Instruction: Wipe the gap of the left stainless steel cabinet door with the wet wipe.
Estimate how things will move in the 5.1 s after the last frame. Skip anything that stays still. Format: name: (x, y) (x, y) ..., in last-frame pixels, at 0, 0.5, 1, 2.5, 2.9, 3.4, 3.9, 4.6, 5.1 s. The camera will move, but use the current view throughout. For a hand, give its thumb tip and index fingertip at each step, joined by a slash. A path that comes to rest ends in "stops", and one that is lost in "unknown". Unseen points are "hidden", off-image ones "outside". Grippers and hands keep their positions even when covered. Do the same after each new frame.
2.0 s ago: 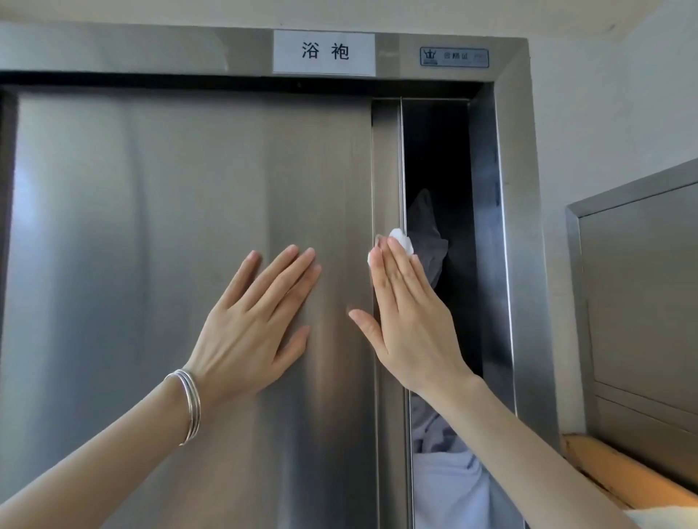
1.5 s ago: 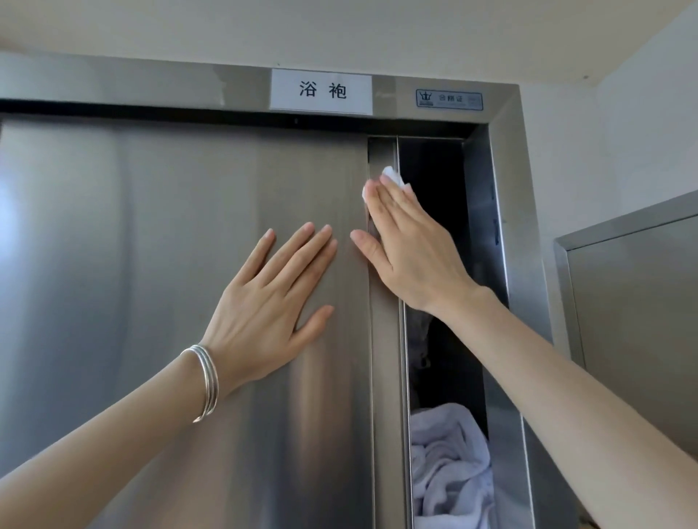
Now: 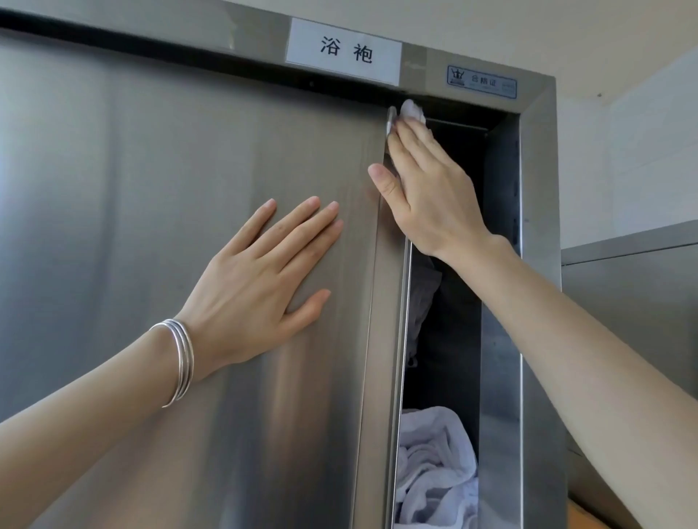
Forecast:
white wet wipe: (408, 116) (398, 222) (381, 447) outside outside outside outside outside outside
steel sliding door (bathrobe compartment): (185, 316) (185, 316) (185, 316) (185, 316) (185, 316) (185, 316) (202, 528) (234, 526) (258, 515)
left hand: (324, 282)/(330, 216) (299, 329)/(312, 262) (292, 441)/(311, 360) outside outside outside outside outside outside
right hand: (373, 162)/(397, 122) (368, 282)/(387, 241) (345, 523)/(361, 457) outside outside outside outside outside outside

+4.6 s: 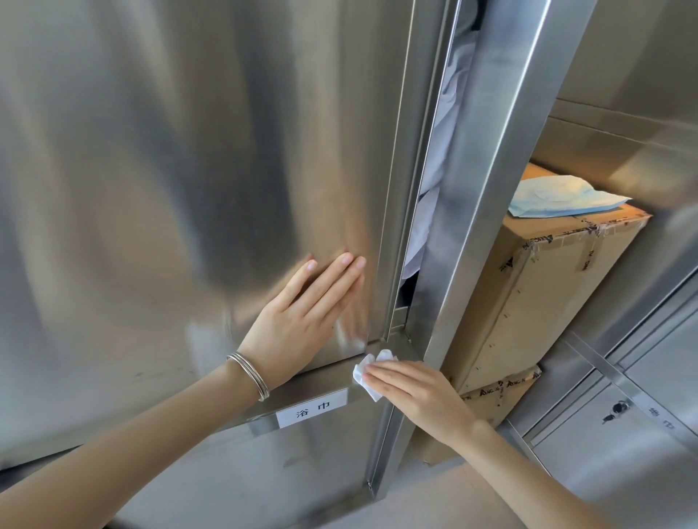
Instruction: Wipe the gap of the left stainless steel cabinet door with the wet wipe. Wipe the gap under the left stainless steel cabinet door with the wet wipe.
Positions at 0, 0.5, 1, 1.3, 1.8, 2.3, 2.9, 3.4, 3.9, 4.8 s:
white wet wipe: (371, 371) (395, 367) (412, 381) (437, 424) outside outside hidden hidden hidden outside
steel sliding door (bathrobe compartment): (202, 164) (225, 160) (212, 166) (222, 226) (222, 226) (222, 226) (222, 226) (222, 226) (222, 226) hidden
left hand: (330, 308)/(361, 265) (356, 305)/(385, 261) (355, 297)/(387, 260) (355, 385)/(360, 345) outside unknown
right hand: (386, 390)/(364, 376) (403, 362)/(392, 351) (422, 373)/(410, 358) (450, 412)/(436, 407) outside outside unknown

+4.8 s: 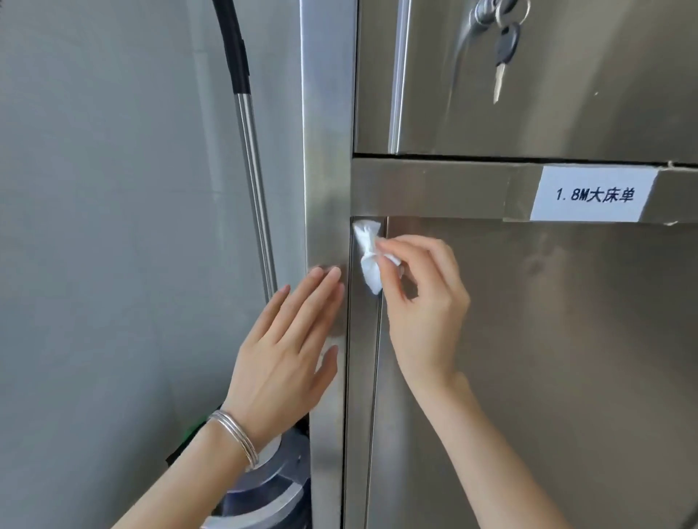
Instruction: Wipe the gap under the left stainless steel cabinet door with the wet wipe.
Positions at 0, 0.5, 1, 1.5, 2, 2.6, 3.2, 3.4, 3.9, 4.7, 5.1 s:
white wet wipe: (371, 257) (361, 266) (361, 241) (359, 279) (357, 360) (357, 391) (356, 404) (355, 410) (353, 480) (353, 526) outside
left hand: (330, 339)/(334, 283) (339, 334)/(331, 274) (328, 333)/(330, 276) (332, 333)/(331, 275) (327, 335)/(330, 277) (348, 354)/(345, 332) (347, 367)/(336, 350) (345, 383)/(336, 366) (343, 441)/(335, 435) (338, 487)/(335, 479) (339, 488)/(335, 478)
right hand: (393, 252)/(382, 241) (378, 276)/(369, 255) (383, 245)/(374, 249) (373, 280)/(367, 288) (369, 350)/(361, 354) (371, 390)/(363, 390) (373, 410)/(361, 410) (371, 414)/(364, 409) (367, 476)/(359, 480) (364, 527)/(354, 524) outside

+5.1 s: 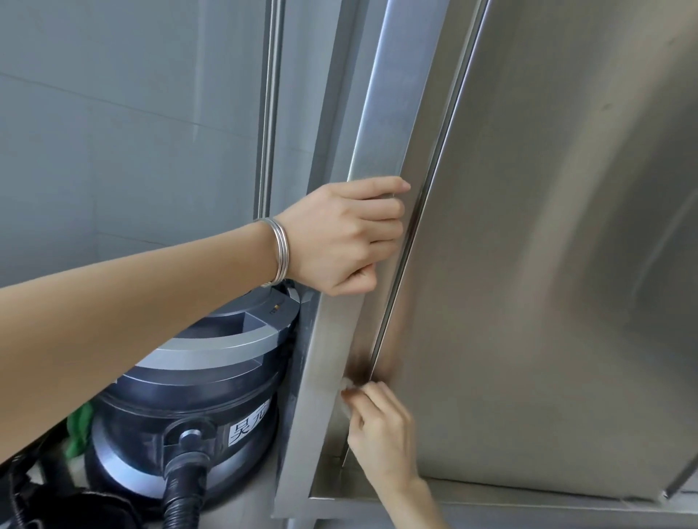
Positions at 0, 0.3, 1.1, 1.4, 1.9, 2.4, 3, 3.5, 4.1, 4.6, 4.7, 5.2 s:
white wet wipe: (348, 396) (341, 417) (356, 434) (624, 367) outside outside outside outside outside outside outside outside
left hand: (374, 244)/(365, 240) (376, 243)/(362, 240) (386, 260)/(363, 257) (516, 268)/(498, 259) outside outside outside outside outside outside outside outside
right hand: (361, 400)/(349, 395) (354, 415)/(342, 420) (380, 444)/(363, 446) (638, 380)/(644, 376) outside outside outside outside outside outside outside outside

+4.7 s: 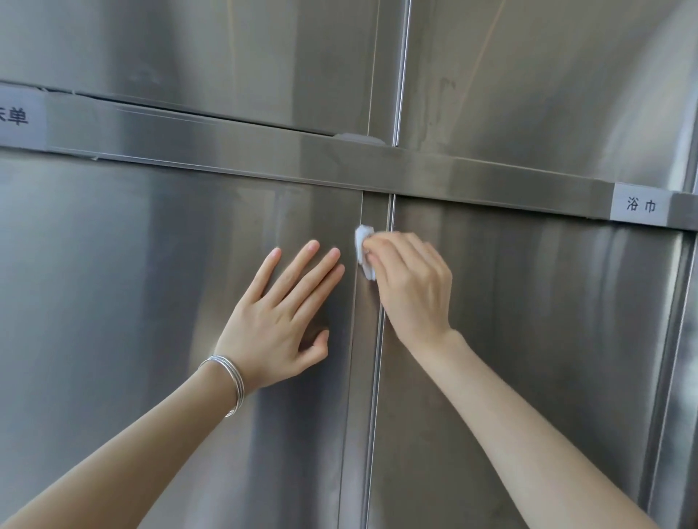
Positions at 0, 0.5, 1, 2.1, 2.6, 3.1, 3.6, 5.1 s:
white wet wipe: (364, 251) (365, 261) (359, 330) (349, 460) (348, 469) outside outside outside
left hand: (320, 321)/(335, 260) (320, 321)/(334, 259) (320, 318)/(335, 257) (315, 336)/(332, 271) (285, 487)/(314, 421) outside/(323, 507) (310, 528)/(342, 474) (312, 528)/(341, 474)
right hand: (389, 249)/(376, 257) (390, 261)/(377, 277) (379, 309)/(374, 341) (361, 436)/(362, 463) (357, 443)/(364, 474) (351, 510)/(351, 528) outside outside

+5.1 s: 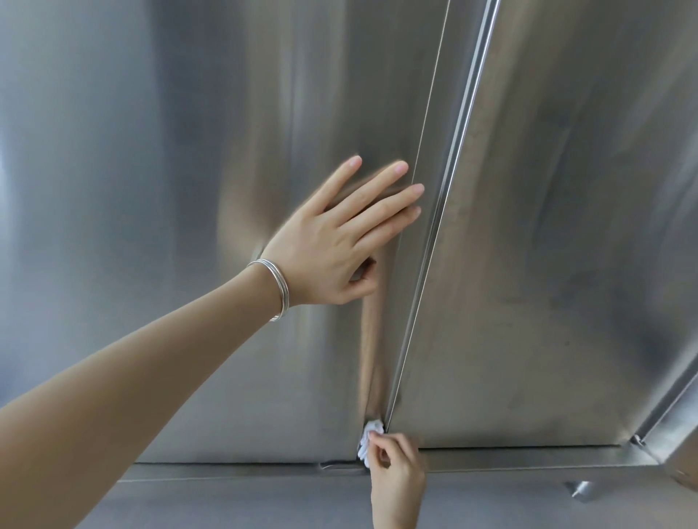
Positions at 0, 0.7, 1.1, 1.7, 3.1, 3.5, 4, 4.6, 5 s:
white wet wipe: (371, 441) (463, 282) (627, 259) outside outside outside outside outside outside
steel sliding door (bath towel compartment): (556, 218) (556, 218) (556, 218) (556, 218) (563, 159) (666, 72) outside stops
left hand: (369, 245)/(408, 194) (370, 260)/(402, 211) (511, 291)/(529, 257) outside (669, 204)/outside outside outside stops
right hand: (376, 442)/(367, 440) (480, 287)/(470, 277) (636, 259)/(644, 250) outside outside outside outside outside outside

